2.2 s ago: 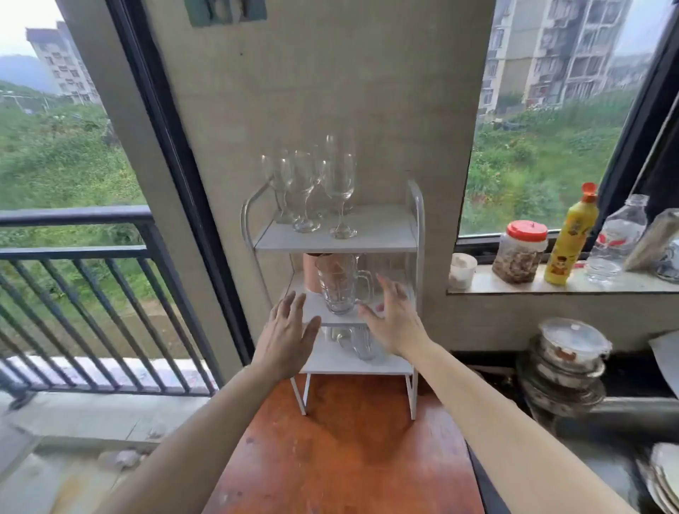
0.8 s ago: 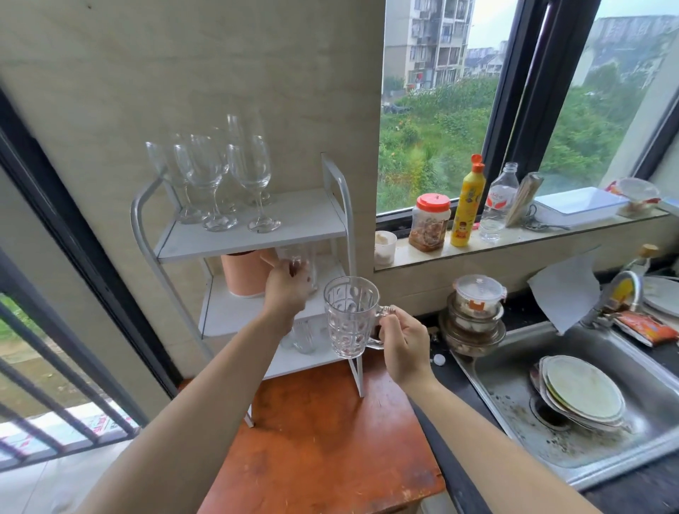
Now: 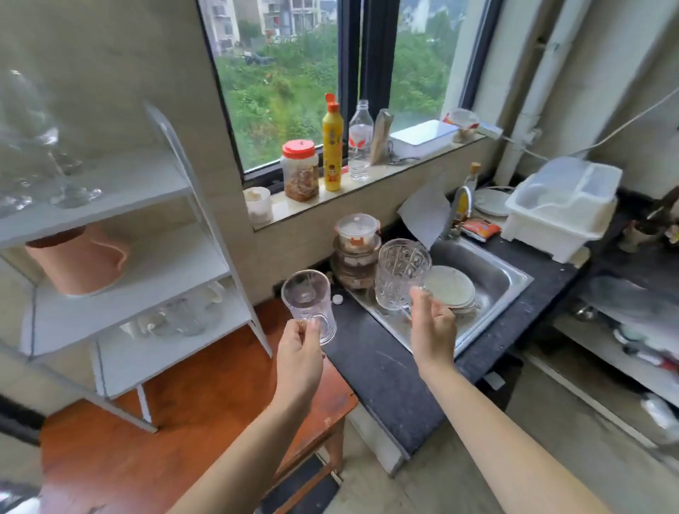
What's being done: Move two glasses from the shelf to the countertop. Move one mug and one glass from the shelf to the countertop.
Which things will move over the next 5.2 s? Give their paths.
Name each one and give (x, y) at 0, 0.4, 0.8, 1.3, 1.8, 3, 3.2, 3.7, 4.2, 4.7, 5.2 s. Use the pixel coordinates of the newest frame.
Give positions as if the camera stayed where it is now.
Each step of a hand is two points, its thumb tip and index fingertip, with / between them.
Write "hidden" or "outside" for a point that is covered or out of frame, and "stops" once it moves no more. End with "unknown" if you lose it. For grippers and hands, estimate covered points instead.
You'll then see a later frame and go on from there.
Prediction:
grid-patterned glass mug: (401, 276) outside outside outside outside outside outside outside outside outside hidden
smooth flared glass mug: (310, 305) (549, 290) outside outside outside outside outside outside outside outside hidden
left hand: (311, 316)/(317, 333) (548, 306)/(549, 325) outside outside outside outside outside outside outside outside outside
right hand: (417, 288)/(407, 313) outside outside outside outside outside outside outside outside outside outside

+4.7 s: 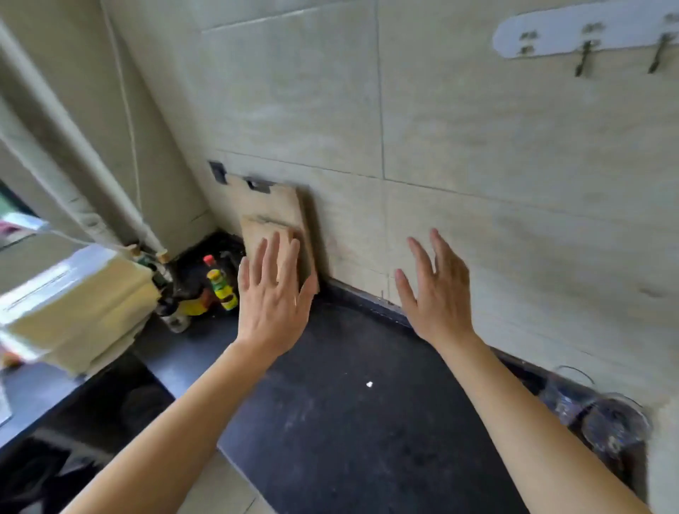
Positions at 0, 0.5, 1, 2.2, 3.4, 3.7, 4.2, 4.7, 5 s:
left hand: (309, 280)/(292, 248) outside unknown
right hand: (401, 271)/(414, 242) outside outside outside outside outside outside outside outside

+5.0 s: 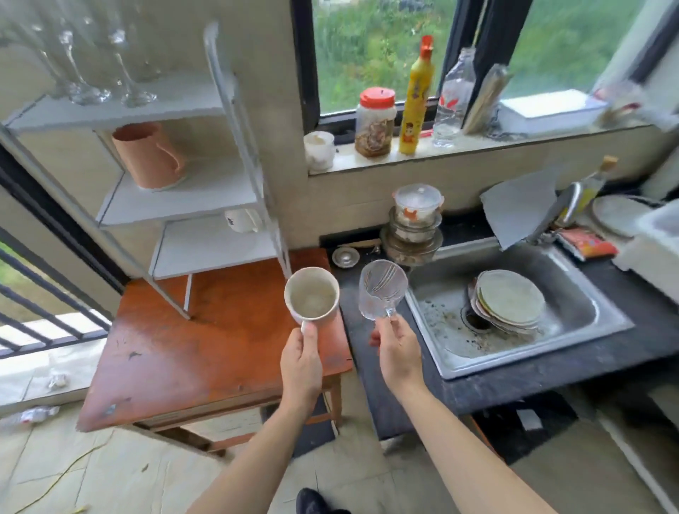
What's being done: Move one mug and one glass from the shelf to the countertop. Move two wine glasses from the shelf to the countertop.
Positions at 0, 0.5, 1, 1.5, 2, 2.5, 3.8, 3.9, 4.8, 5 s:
white ceramic mug: (312, 296) outside outside hidden hidden hidden outside outside hidden hidden
ribbed glass mug: (382, 289) outside outside hidden hidden hidden outside outside hidden hidden
left hand: (307, 322)/(317, 345) outside outside unknown
right hand: (379, 318)/(372, 333) outside outside unknown

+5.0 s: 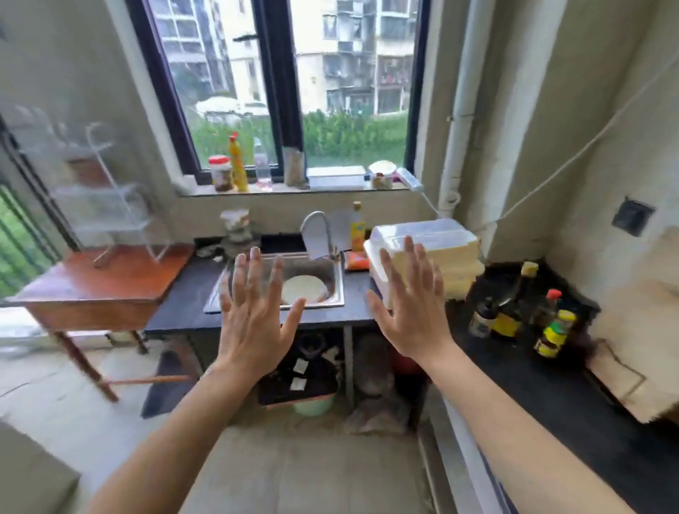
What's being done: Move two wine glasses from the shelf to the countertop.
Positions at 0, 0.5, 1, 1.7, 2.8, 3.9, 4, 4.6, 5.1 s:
clear wine glass: hidden hidden (46, 125) (46, 125) (23, 119) (127, 185) (137, 189) (319, 274) (617, 471)
tall slender wine glass: hidden hidden (60, 122) (60, 122) (62, 120) (153, 196) (168, 207) (343, 345) outside
left hand: (300, 302)/(278, 259) (75, 283)/(51, 259) (48, 209)/(28, 191) (18, 148)/(3, 134) (10, 106)/(11, 108) (131, 183)/(140, 173) (143, 188)/(154, 177) (329, 289)/(358, 266) outside
right hand: (371, 293)/(385, 248) (146, 274)/(149, 237) (109, 212)/(111, 185) (53, 150)/(58, 128) (49, 115)/(59, 105) (151, 195)/(157, 179) (163, 205)/(179, 190) (342, 341)/(389, 338) outside

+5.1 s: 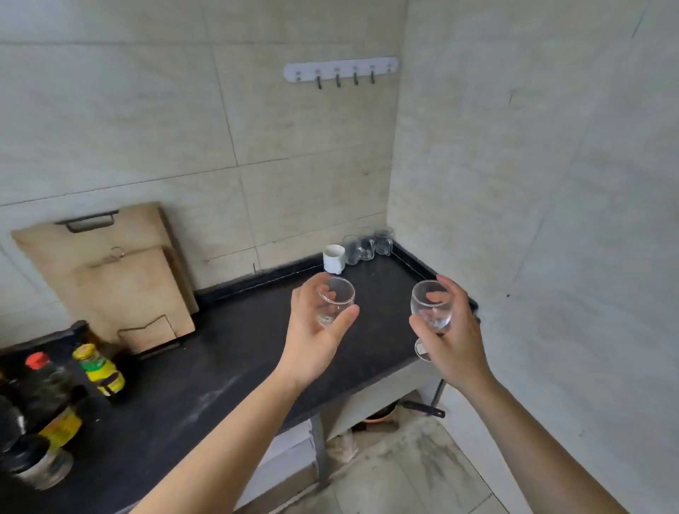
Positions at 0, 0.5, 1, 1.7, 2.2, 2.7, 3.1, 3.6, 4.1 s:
clear wine glass: (334, 304) (402, 219) (388, 213) (384, 234) (386, 236) (393, 223) (393, 223) hidden hidden
tall slender wine glass: (431, 312) (455, 218) (429, 215) (401, 236) (398, 239) (403, 226) (403, 226) hidden hidden
left hand: (355, 308)/(348, 281) (407, 228)/(390, 208) (392, 224)/(380, 211) (390, 245)/(381, 235) (390, 248)/(377, 238) (370, 205)/(361, 199) (317, 195)/(296, 185) (219, 403)/(138, 435) unknown
right hand: (413, 317)/(433, 279) (441, 228)/(451, 206) (419, 225)/(425, 208) (397, 246)/(399, 234) (396, 248)/(399, 235) (398, 201)/(397, 193) (348, 188)/(343, 174) (232, 309)/(196, 277) unknown

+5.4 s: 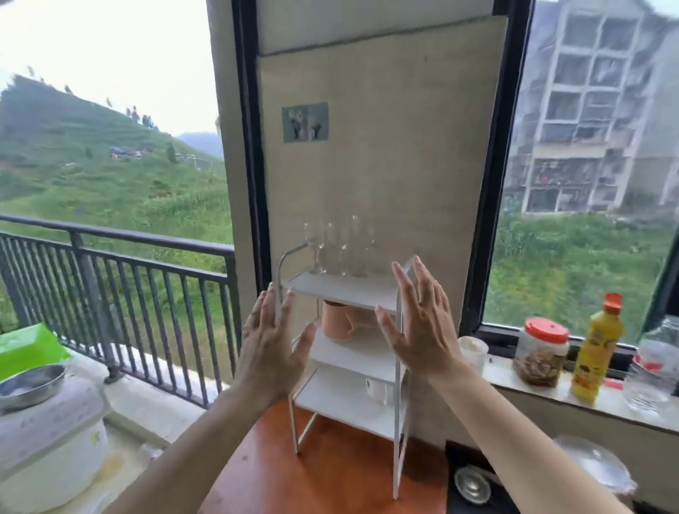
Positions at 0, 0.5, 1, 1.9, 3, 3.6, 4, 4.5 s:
clear wine glass: (315, 245) (315, 245) (314, 243) (290, 248) hidden hidden hidden hidden
clear wine glass: (338, 246) (338, 246) (335, 242) (364, 236) hidden hidden hidden hidden
left hand: (312, 323)/(291, 286) (311, 252)/(295, 222) (319, 241)/(314, 225) (296, 249)/(283, 231) unknown
right hand: (380, 307)/(397, 264) (337, 251)/(347, 218) (329, 239)/(338, 224) (353, 228)/(373, 220) unknown

